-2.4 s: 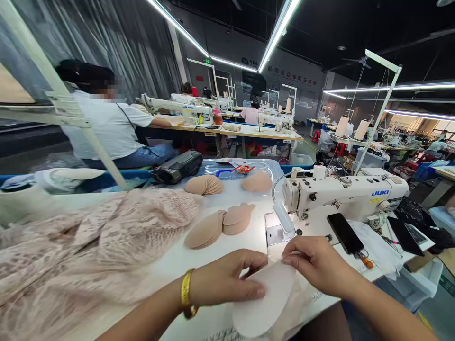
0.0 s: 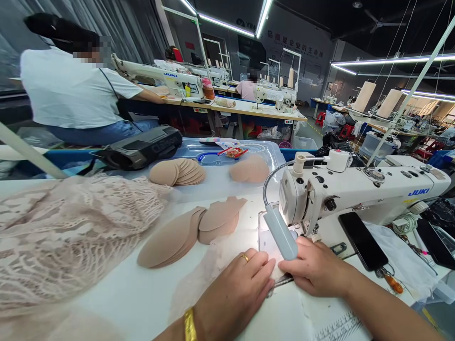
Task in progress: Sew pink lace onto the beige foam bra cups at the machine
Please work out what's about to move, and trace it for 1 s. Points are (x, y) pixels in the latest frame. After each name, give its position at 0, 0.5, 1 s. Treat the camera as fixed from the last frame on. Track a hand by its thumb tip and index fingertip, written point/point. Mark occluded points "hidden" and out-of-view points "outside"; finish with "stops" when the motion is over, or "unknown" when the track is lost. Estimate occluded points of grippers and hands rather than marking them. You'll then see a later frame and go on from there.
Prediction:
foam bra cup with sheer pink lace: (266, 262) (267, 255) (259, 237)
left hand: (269, 274)/(274, 274) (270, 269)/(274, 275) (275, 253)/(275, 259)
right hand: (295, 270)/(287, 275) (296, 264)/(289, 268) (299, 255)/(296, 260)

